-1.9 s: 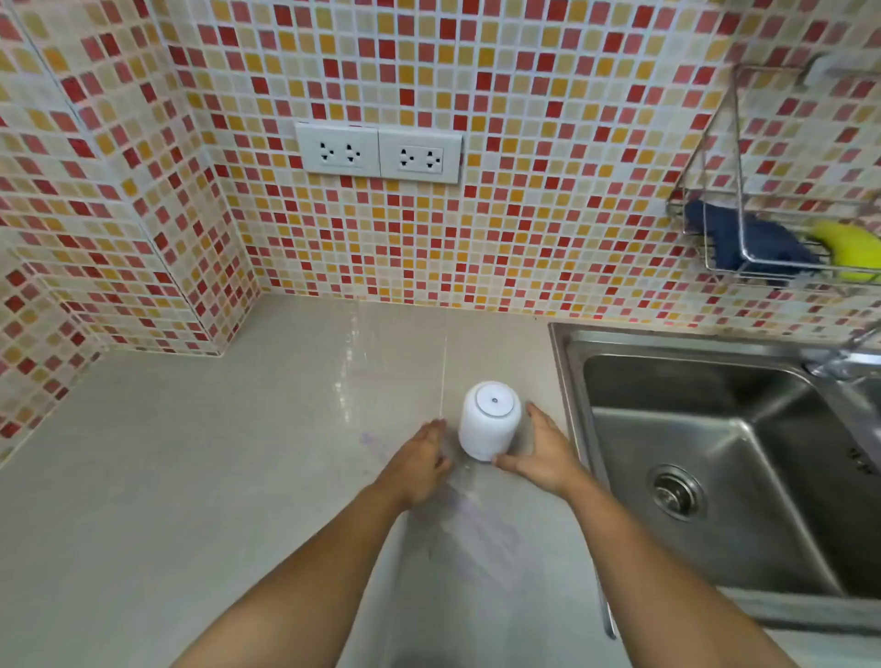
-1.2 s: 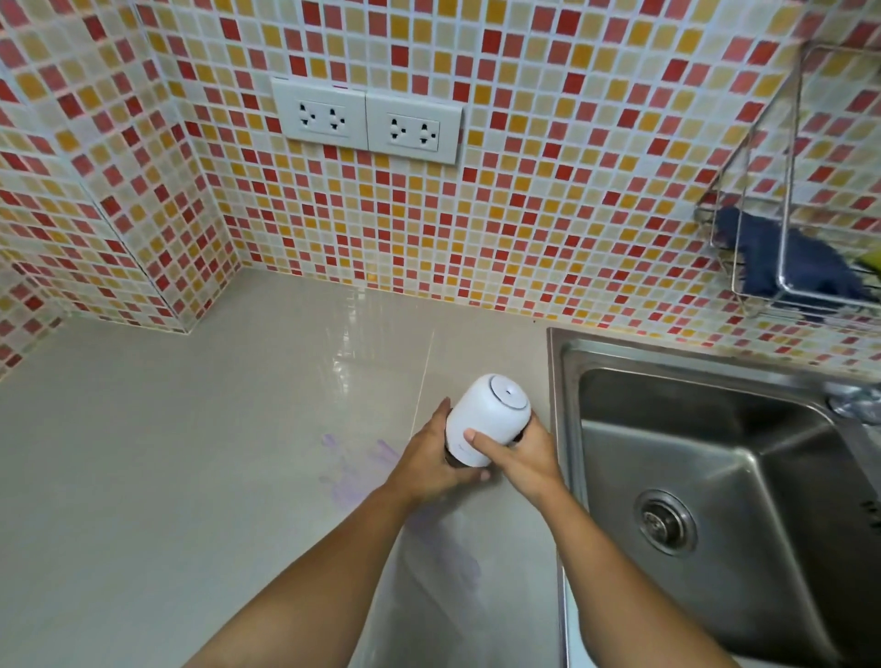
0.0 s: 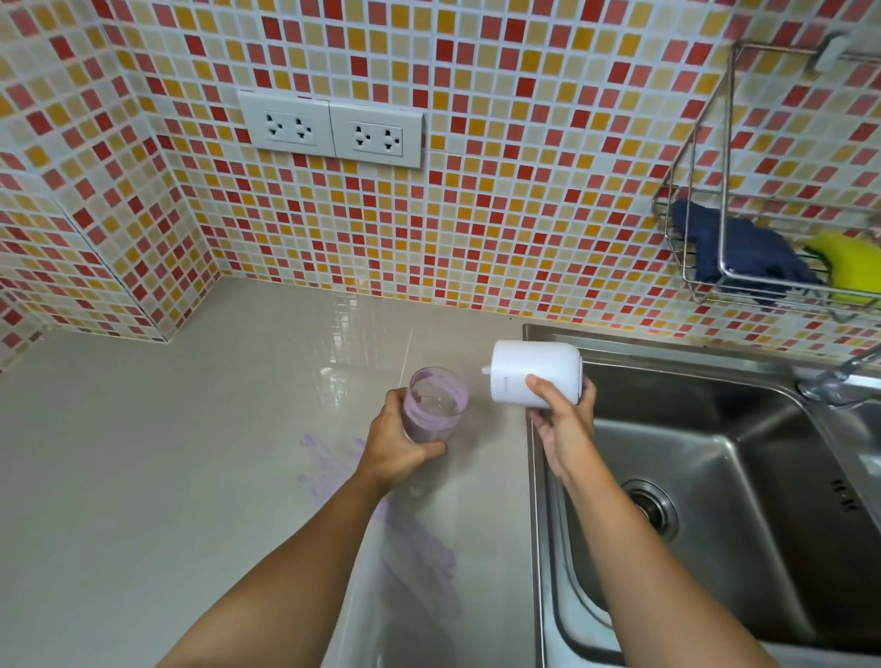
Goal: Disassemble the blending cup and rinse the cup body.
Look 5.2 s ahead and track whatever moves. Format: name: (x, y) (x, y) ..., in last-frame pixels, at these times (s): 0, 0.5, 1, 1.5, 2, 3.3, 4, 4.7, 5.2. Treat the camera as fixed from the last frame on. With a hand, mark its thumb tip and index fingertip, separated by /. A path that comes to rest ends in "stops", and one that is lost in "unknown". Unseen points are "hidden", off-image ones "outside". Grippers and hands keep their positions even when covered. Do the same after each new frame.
white blender cap: (535, 373) (492, 423) (475, 425) (469, 436) stops
clear blending cup: (434, 405) (399, 387) (387, 384) (512, 318) (747, 455) (767, 445) (771, 430) (815, 433) (803, 431)
white stirring rod: (486, 370) (494, 391) (474, 424) stops
chrome faucet handle: (829, 391) (829, 391) (829, 391) (829, 391) (829, 391) (829, 391) (836, 396) (851, 398) (851, 398)
left hand: (447, 446)/(420, 396) (421, 426)/(390, 383) (410, 425)/(379, 374) (540, 377)/(506, 283) (773, 516)/(738, 437) (785, 485)/(756, 438) (806, 474)/(761, 421) (851, 465)/(799, 425) (831, 459)/(788, 413)
right hand: (524, 386)/(560, 370) (469, 447)/(509, 417) (442, 467)/(480, 416) (540, 464)/(604, 423) (792, 518)/(814, 489) (877, 481)/outside (831, 446)/(832, 396) (852, 488)/(857, 453) (855, 489)/(866, 453)

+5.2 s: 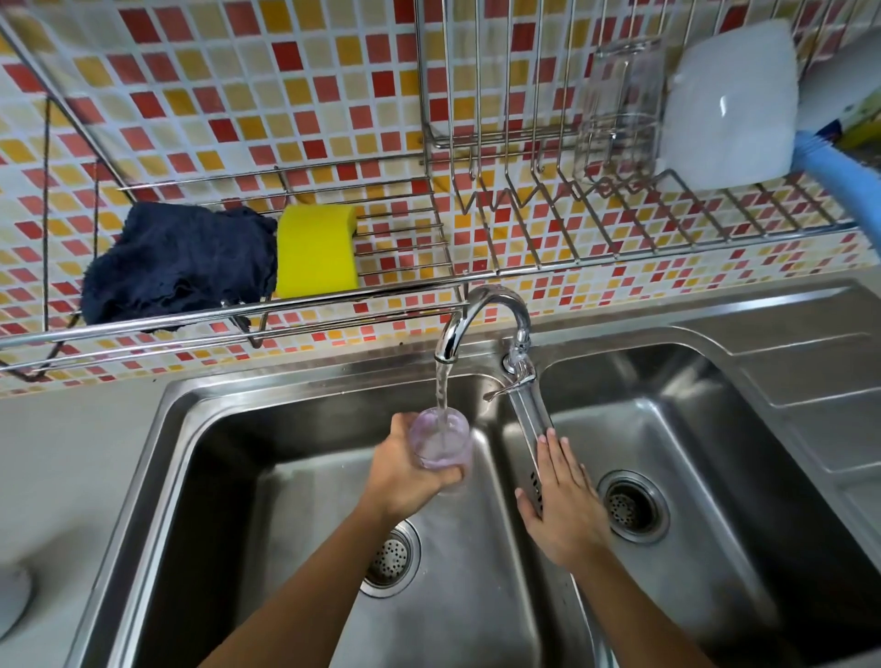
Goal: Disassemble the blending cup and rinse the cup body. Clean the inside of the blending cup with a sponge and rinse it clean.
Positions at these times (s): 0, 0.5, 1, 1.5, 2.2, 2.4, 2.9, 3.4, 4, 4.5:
clear blending cup: (440, 442) (438, 433) (438, 438) (427, 436) (427, 458) (418, 486) (363, 461) (344, 476) (209, 473) (210, 473)
yellow sponge: (317, 252) (317, 252) (317, 252) (317, 252) (317, 252) (317, 252) (317, 252) (317, 252) (293, 230) (260, 521)
left hand: (467, 471)/(429, 421) (465, 462)/(425, 417) (464, 471)/(424, 419) (460, 465)/(415, 412) (448, 494)/(415, 439) (424, 521)/(400, 453) (367, 506)/(397, 445) (370, 513)/(343, 426) (237, 543)/(211, 407) (243, 543)/(213, 410)
right hand: (524, 488)/(546, 432) (525, 488)/(547, 434) (542, 425)/(548, 389) (499, 404)/(487, 386) (518, 479)/(542, 444) (528, 501)/(545, 466) (534, 500)/(544, 450) (488, 379)/(505, 322) (282, 275)/(333, 193) (324, 550)/(231, 453)

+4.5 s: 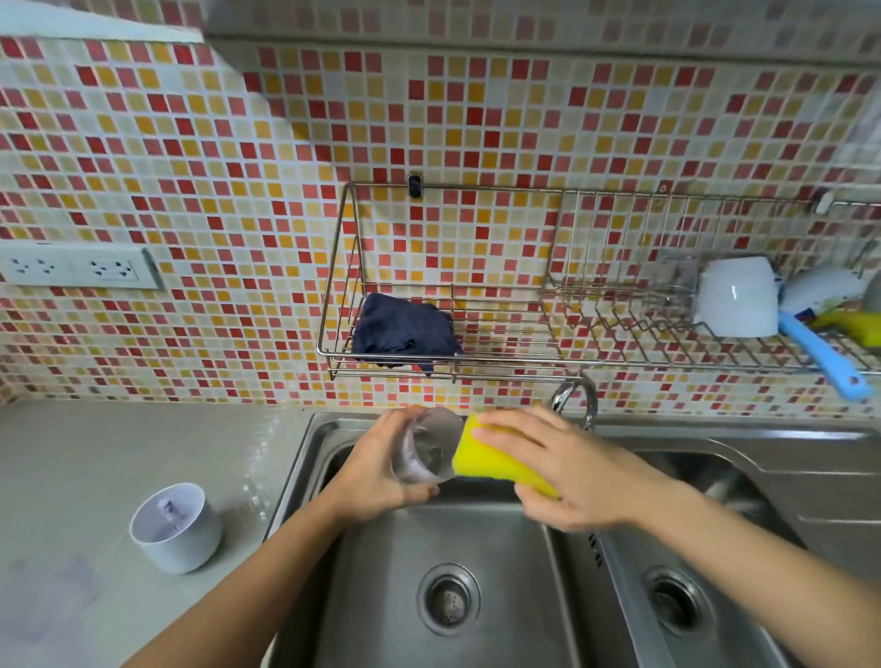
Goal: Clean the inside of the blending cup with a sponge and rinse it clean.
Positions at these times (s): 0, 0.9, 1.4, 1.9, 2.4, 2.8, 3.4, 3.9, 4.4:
clear blending cup: (427, 446) (478, 479) (493, 476) (509, 470) (523, 473) (523, 494) (541, 487) (532, 487) (539, 491)
yellow sponge: (493, 455) (505, 503) (526, 493) (536, 500) (545, 512) (559, 508) (559, 507) (552, 521) (556, 514)
left hand: (441, 491)/(432, 412) (474, 523)/(465, 439) (496, 530)/(489, 426) (507, 521)/(496, 432) (518, 511)/(500, 426) (521, 536)/(518, 436) (537, 535)/(531, 445) (523, 526)/(508, 439) (538, 539)/(535, 444)
right hand: (516, 480)/(476, 422) (526, 510)/(497, 511) (548, 481)/(549, 504) (561, 504)/(549, 512) (539, 550)/(525, 513) (578, 497)/(572, 510) (582, 521)/(574, 530) (550, 556)/(541, 528) (584, 514)/(567, 528)

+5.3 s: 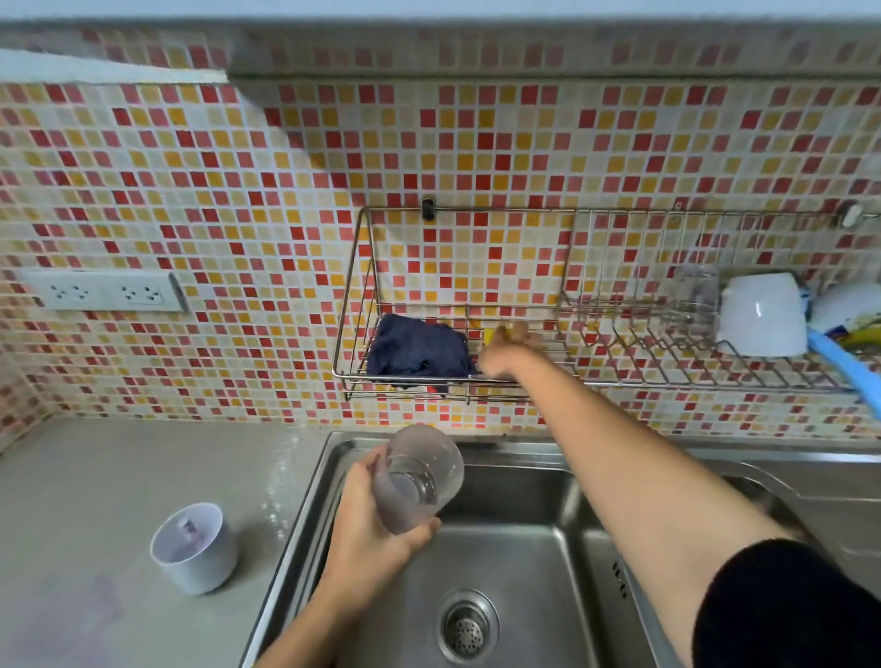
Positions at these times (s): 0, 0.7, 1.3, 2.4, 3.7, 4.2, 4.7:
clear blending cup: (417, 477) (521, 501) (538, 489) (552, 498) (557, 499) (541, 505) (545, 506)
left hand: (442, 523)/(391, 443) (554, 553)/(516, 481) (562, 520)/(534, 483) (580, 499)/(541, 481) (578, 527)/(548, 477) (564, 534)/(532, 479) (566, 535)/(534, 479)
right hand: (485, 356)/(505, 320) (666, 438)/(669, 435) (588, 519)/(585, 461) (623, 587)/(636, 530) (632, 560)/(646, 531) (598, 497)/(580, 471) (615, 466)/(627, 451)

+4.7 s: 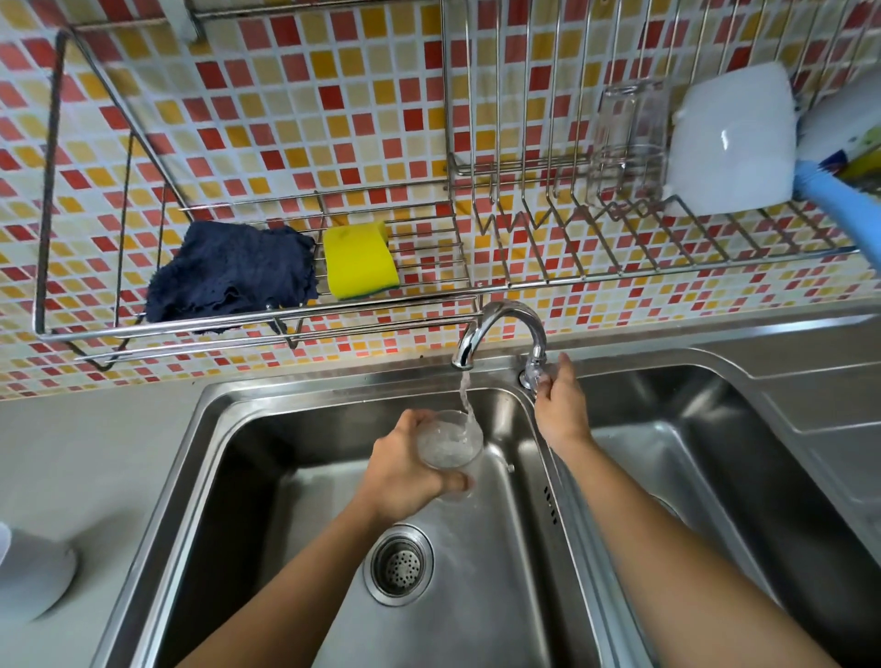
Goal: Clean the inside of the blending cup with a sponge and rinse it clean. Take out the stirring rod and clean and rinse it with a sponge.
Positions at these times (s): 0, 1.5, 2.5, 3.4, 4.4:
white blender cap: (33, 573) (33, 573) (33, 573) outside outside
clear blending cup: (449, 449) (332, 504) outside outside outside
left hand: (471, 484)/(438, 416) (360, 514)/(319, 453) outside outside outside
right hand: (543, 379)/(559, 358) (439, 523)/(454, 476) (50, 617)/(128, 538) outside outside/(8, 503)

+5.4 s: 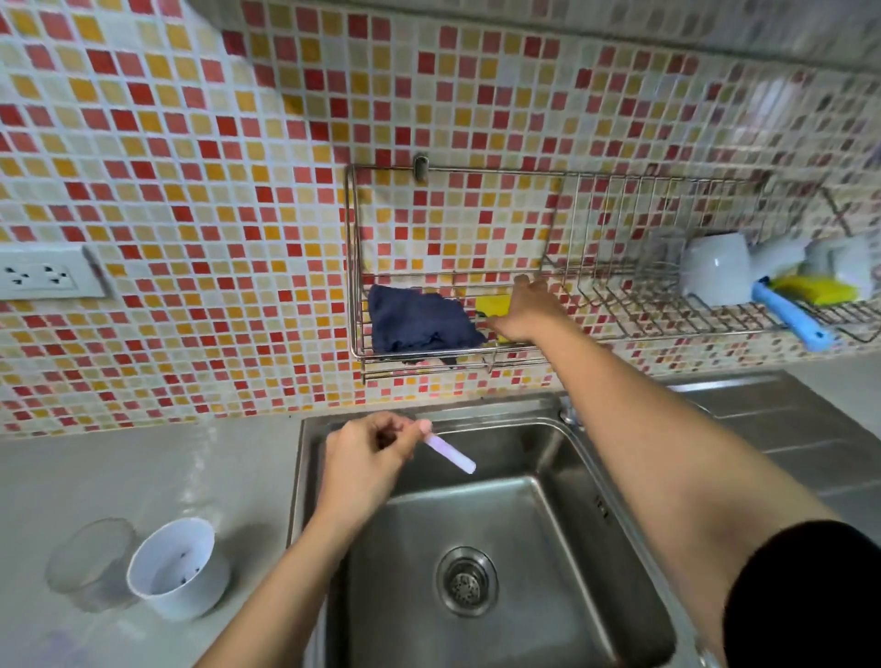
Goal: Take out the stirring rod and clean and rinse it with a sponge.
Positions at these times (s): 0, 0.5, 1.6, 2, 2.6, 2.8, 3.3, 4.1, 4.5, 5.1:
white stirring rod: (449, 452) (498, 443) (555, 483) (555, 487) (570, 492) (569, 489) (564, 478) (539, 468) (502, 465) (545, 435)
yellow sponge: (494, 306) (562, 348) (592, 454) (587, 469) (610, 477) (605, 475) (602, 462) (583, 458) (566, 433) (583, 428)
chrome faucet handle: (570, 413) (570, 413) (570, 413) (570, 413) (570, 413) (570, 413) (570, 413) (570, 413) (578, 409) (611, 407)
left hand: (425, 419)/(422, 439) (467, 441)/(477, 443) (544, 491)/(558, 499) (552, 494)/(563, 498) (561, 503)/(563, 492) (563, 495)/(566, 490) (554, 486)/(557, 483) (522, 473)/(524, 476) (492, 475)/(490, 475) (532, 436)/(535, 435)
right hand: (489, 322)/(524, 275) (578, 378)/(568, 328) (590, 486)/(589, 434) (602, 489)/(594, 440) (606, 502)/(608, 450) (604, 500)/(606, 449) (596, 491)/(598, 440) (584, 469)/(604, 427) (565, 449)/(576, 410) (588, 434)/(588, 398)

